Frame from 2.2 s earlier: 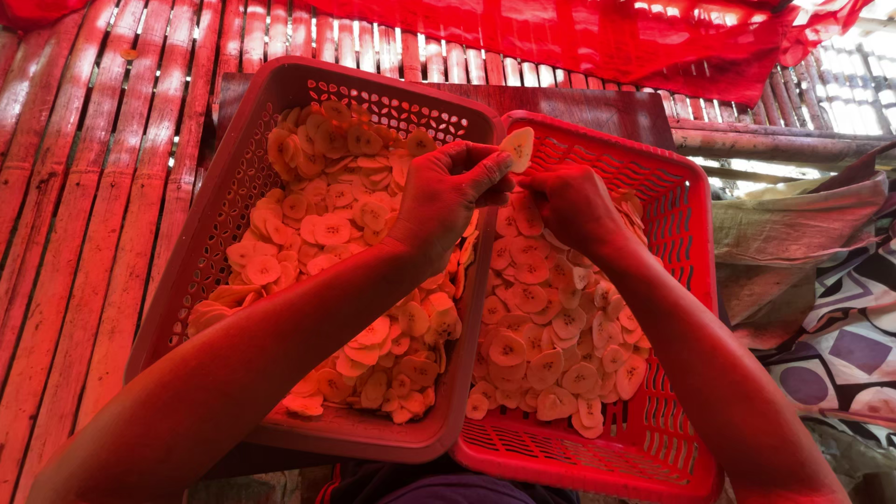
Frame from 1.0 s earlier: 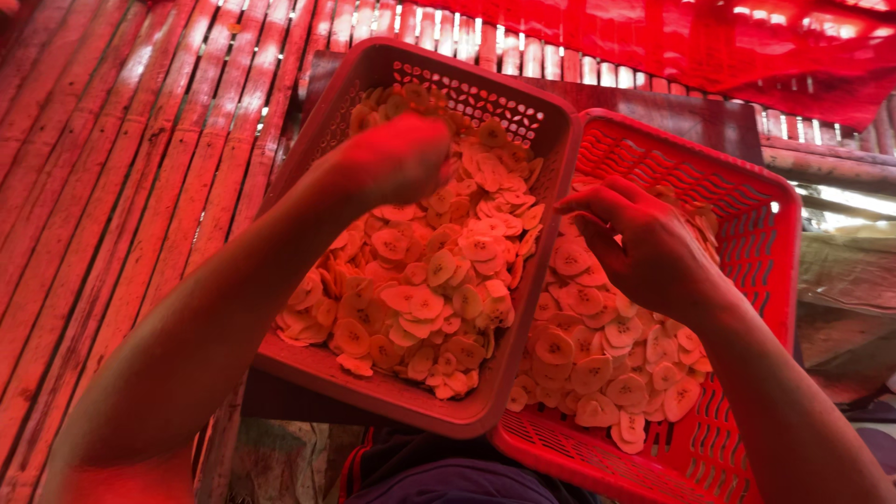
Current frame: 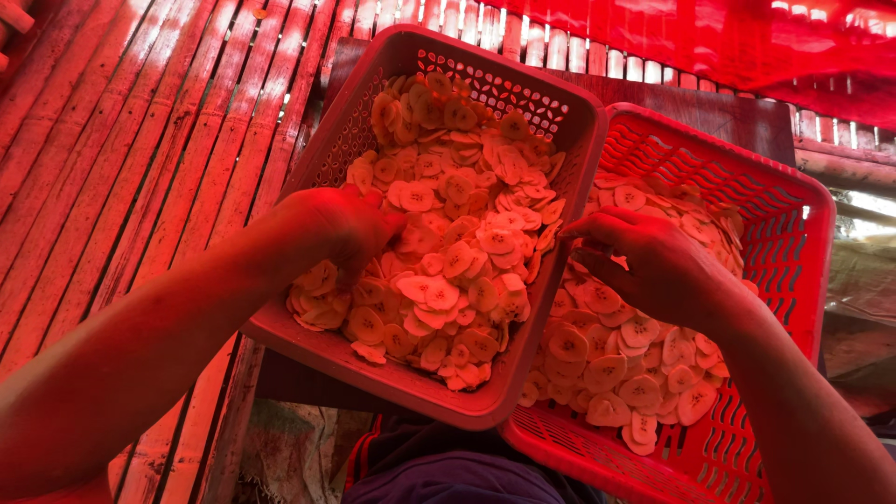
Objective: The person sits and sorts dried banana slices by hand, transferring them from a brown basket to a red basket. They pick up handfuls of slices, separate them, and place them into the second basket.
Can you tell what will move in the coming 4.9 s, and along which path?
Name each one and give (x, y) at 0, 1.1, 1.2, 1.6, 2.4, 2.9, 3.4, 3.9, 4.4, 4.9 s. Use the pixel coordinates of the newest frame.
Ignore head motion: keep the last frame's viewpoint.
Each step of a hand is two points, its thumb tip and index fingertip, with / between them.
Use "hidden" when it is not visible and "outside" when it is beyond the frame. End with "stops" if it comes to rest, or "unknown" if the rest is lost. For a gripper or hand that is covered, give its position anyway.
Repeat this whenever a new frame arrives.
bunch of banana slices: hidden hidden hidden (383, 265) (549, 159) (581, 166) (567, 172) (569, 194) (569, 216) (568, 213)
banana slice: hidden hidden hidden hidden hidden hidden (644, 149) (682, 233) hidden hidden
left hand: (339, 298)/(394, 230) (349, 287)/(396, 252) (353, 278)/(396, 245) (363, 288)/(399, 260) (538, 167)/(566, 142) (563, 141)/(597, 119) (564, 146)/(580, 157) (568, 170)/(587, 172) (573, 186)/(592, 191) (579, 179)/(592, 201)
right hand: (581, 259)/(566, 236) (573, 268)/(558, 239) (571, 267)/(560, 241) (577, 269)/(561, 241) (605, 169)/(595, 155) (633, 148)/(647, 132) (670, 153)/(676, 138) (711, 228)/(704, 213) (635, 195)/(646, 140) (641, 168)/(642, 144)

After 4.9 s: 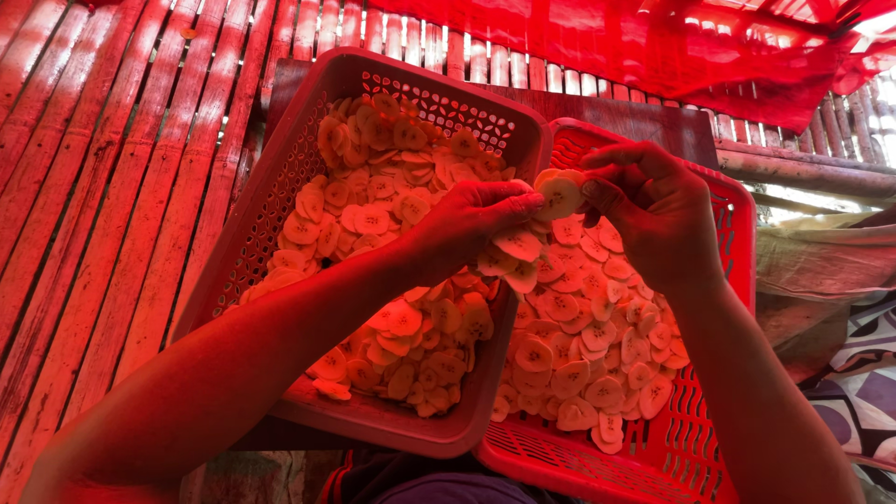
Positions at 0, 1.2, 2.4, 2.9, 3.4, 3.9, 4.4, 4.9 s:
bunch of banana slices: (526, 231) (520, 217) (527, 231) (520, 228) (517, 231) (520, 247) (527, 260) (528, 258)
banana slice: (560, 196) (674, 278) hidden hidden hidden hidden hidden hidden
banana slice: hidden hidden hidden hidden (552, 200) (551, 204) (714, 222) hidden
left hand: (534, 198)/(548, 217) (520, 180)/(540, 198) (538, 214)/(557, 213) (529, 201)/(543, 204) (527, 202)/(540, 218) (537, 214)/(549, 228) (540, 235)/(547, 250) (549, 236)/(554, 253)
right hand: (590, 186)/(590, 163) (696, 275)/(686, 258) (559, 208)/(573, 184) (599, 188)/(589, 185) (590, 260)/(574, 241) (576, 246)/(571, 216) (721, 212)/(725, 204) (621, 220)/(611, 195)

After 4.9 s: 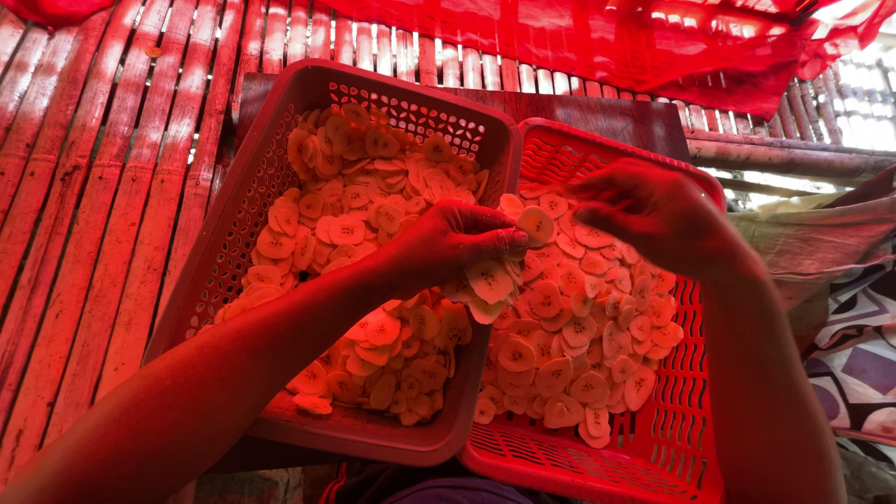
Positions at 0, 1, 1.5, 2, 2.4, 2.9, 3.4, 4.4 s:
bunch of banana slices: (498, 259) (477, 212) (475, 210) (483, 216) (484, 212) (483, 210) (487, 218) (489, 223)
banana slice: hidden (513, 275) (531, 257) hidden hidden hidden hidden hidden
banana slice: hidden hidden hidden hidden (533, 181) (598, 194) hidden hidden
left hand: (517, 236)/(524, 252) (480, 194)/(496, 175) (485, 190)/(492, 170) (493, 194)/(507, 203) (497, 209)/(509, 202) (496, 209)/(507, 197) (492, 195)/(512, 208) (497, 207)/(516, 218)
right hand: (587, 216)/(577, 192) (510, 301)/(512, 261) (552, 246)/(541, 243) (532, 199)/(518, 179) (533, 183)/(535, 168) (610, 194)/(614, 200) (540, 232)/(537, 191) (536, 235)/(534, 185)

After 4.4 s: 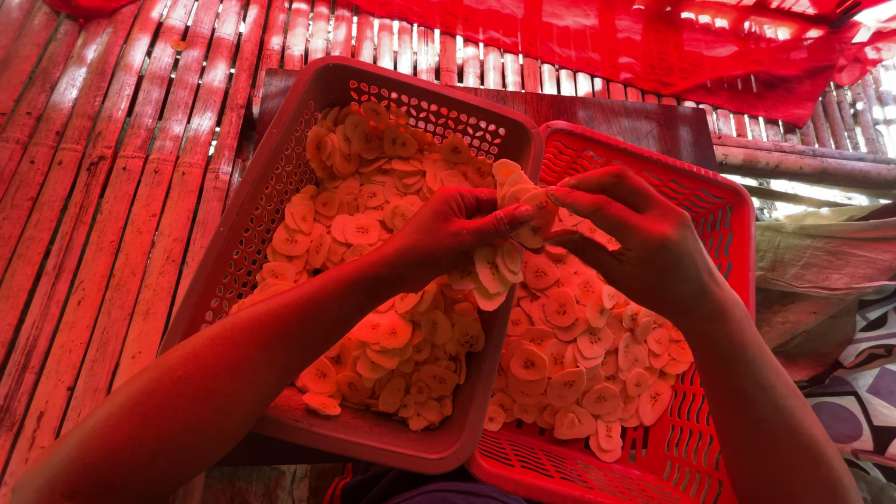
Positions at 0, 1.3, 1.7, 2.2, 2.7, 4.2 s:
bunch of banana slices: (507, 231) (504, 236) (503, 234) (511, 236) (518, 239) (505, 255)
banana slice: hidden hidden (532, 210) (652, 305) hidden hidden
right hand: (555, 245)/(556, 194) (543, 254)/(543, 216) (538, 235)/(542, 206) (666, 292)/(654, 277) (628, 254)/(639, 241) (570, 231)/(563, 213)

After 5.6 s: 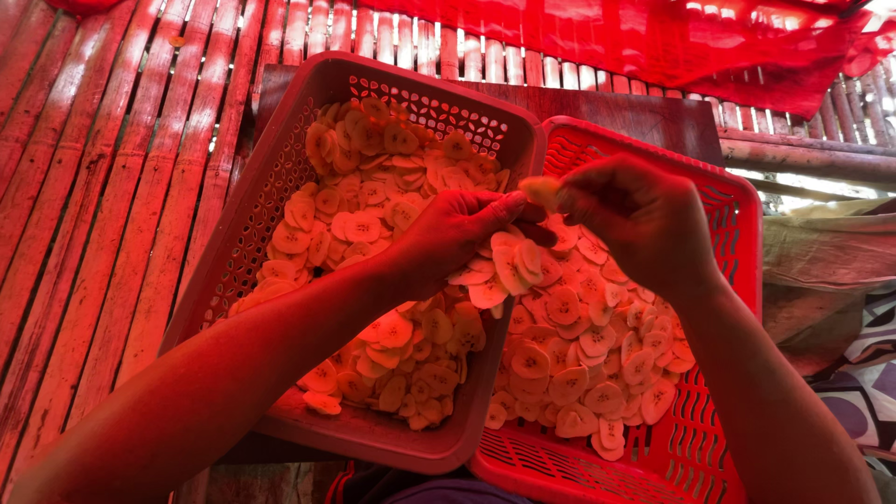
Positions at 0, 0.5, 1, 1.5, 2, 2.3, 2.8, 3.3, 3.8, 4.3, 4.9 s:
bunch of banana slices: (510, 255) (510, 247) (504, 252) (502, 255) (501, 253) (500, 248) (500, 253) (480, 264) (463, 219) (459, 212) (467, 238)
banana slice: hidden hidden hidden (534, 187) (582, 165) (613, 262) hidden hidden hidden hidden hidden
banana slice: hidden hidden hidden hidden hidden hidden (541, 200) (505, 278) (488, 288) (481, 295) (550, 183)
left hand: (512, 196)/(542, 221) (517, 205)/(540, 210) (515, 197)/(549, 216) (518, 201)/(548, 219) (515, 202)/(541, 211) (517, 195)/(538, 204) (515, 201)/(541, 210) (507, 195)/(532, 219) (479, 142)/(505, 175) (468, 144)/(492, 170) (496, 163)/(513, 214)
right hand: (570, 200)/(570, 185) (569, 204)/(588, 170) (540, 236)/(549, 182) (550, 215)/(548, 196) (612, 170)/(603, 155) (653, 257)/(641, 243) (665, 292)/(667, 279) (528, 226)/(526, 199) (493, 394)/(410, 365) (529, 301)/(476, 289) (576, 194)/(576, 175)

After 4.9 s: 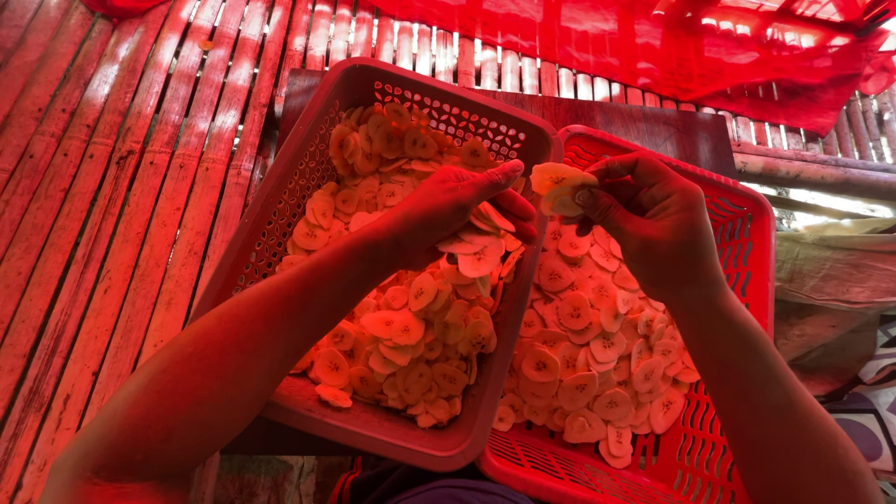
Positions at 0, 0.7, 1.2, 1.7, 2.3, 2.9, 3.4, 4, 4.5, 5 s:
bunch of banana slices: (482, 238) (492, 240) (509, 247) (525, 263) (508, 262) (506, 260) (506, 255) (504, 250) (495, 263) (498, 277)
banana slice: (563, 186) (558, 189) (629, 271) hidden hidden hidden hidden hidden hidden hidden
banana slice: hidden hidden hidden hidden hidden (563, 205) (597, 184) hidden hidden hidden
banana slice: hidden hidden hidden hidden hidden hidden hidden (526, 215) (526, 216) (648, 323)
left hand: (511, 165)/(526, 216) (516, 185)/(538, 193) (526, 200)/(548, 228) (542, 217)/(564, 244) (526, 202)/(538, 241) (545, 223)/(554, 239) (532, 202)/(551, 227) (520, 181)/(550, 234) (505, 163)/(548, 224) (541, 217)/(558, 232)
right hand: (588, 198)/(588, 180) (586, 201)/(581, 187) (655, 270)/(636, 259) (674, 365)/(646, 356) (584, 232)/(574, 210) (583, 209)/(575, 207) (627, 186)/(619, 173) (698, 344)/(692, 344) (541, 250)/(533, 226) (673, 367)/(669, 366)

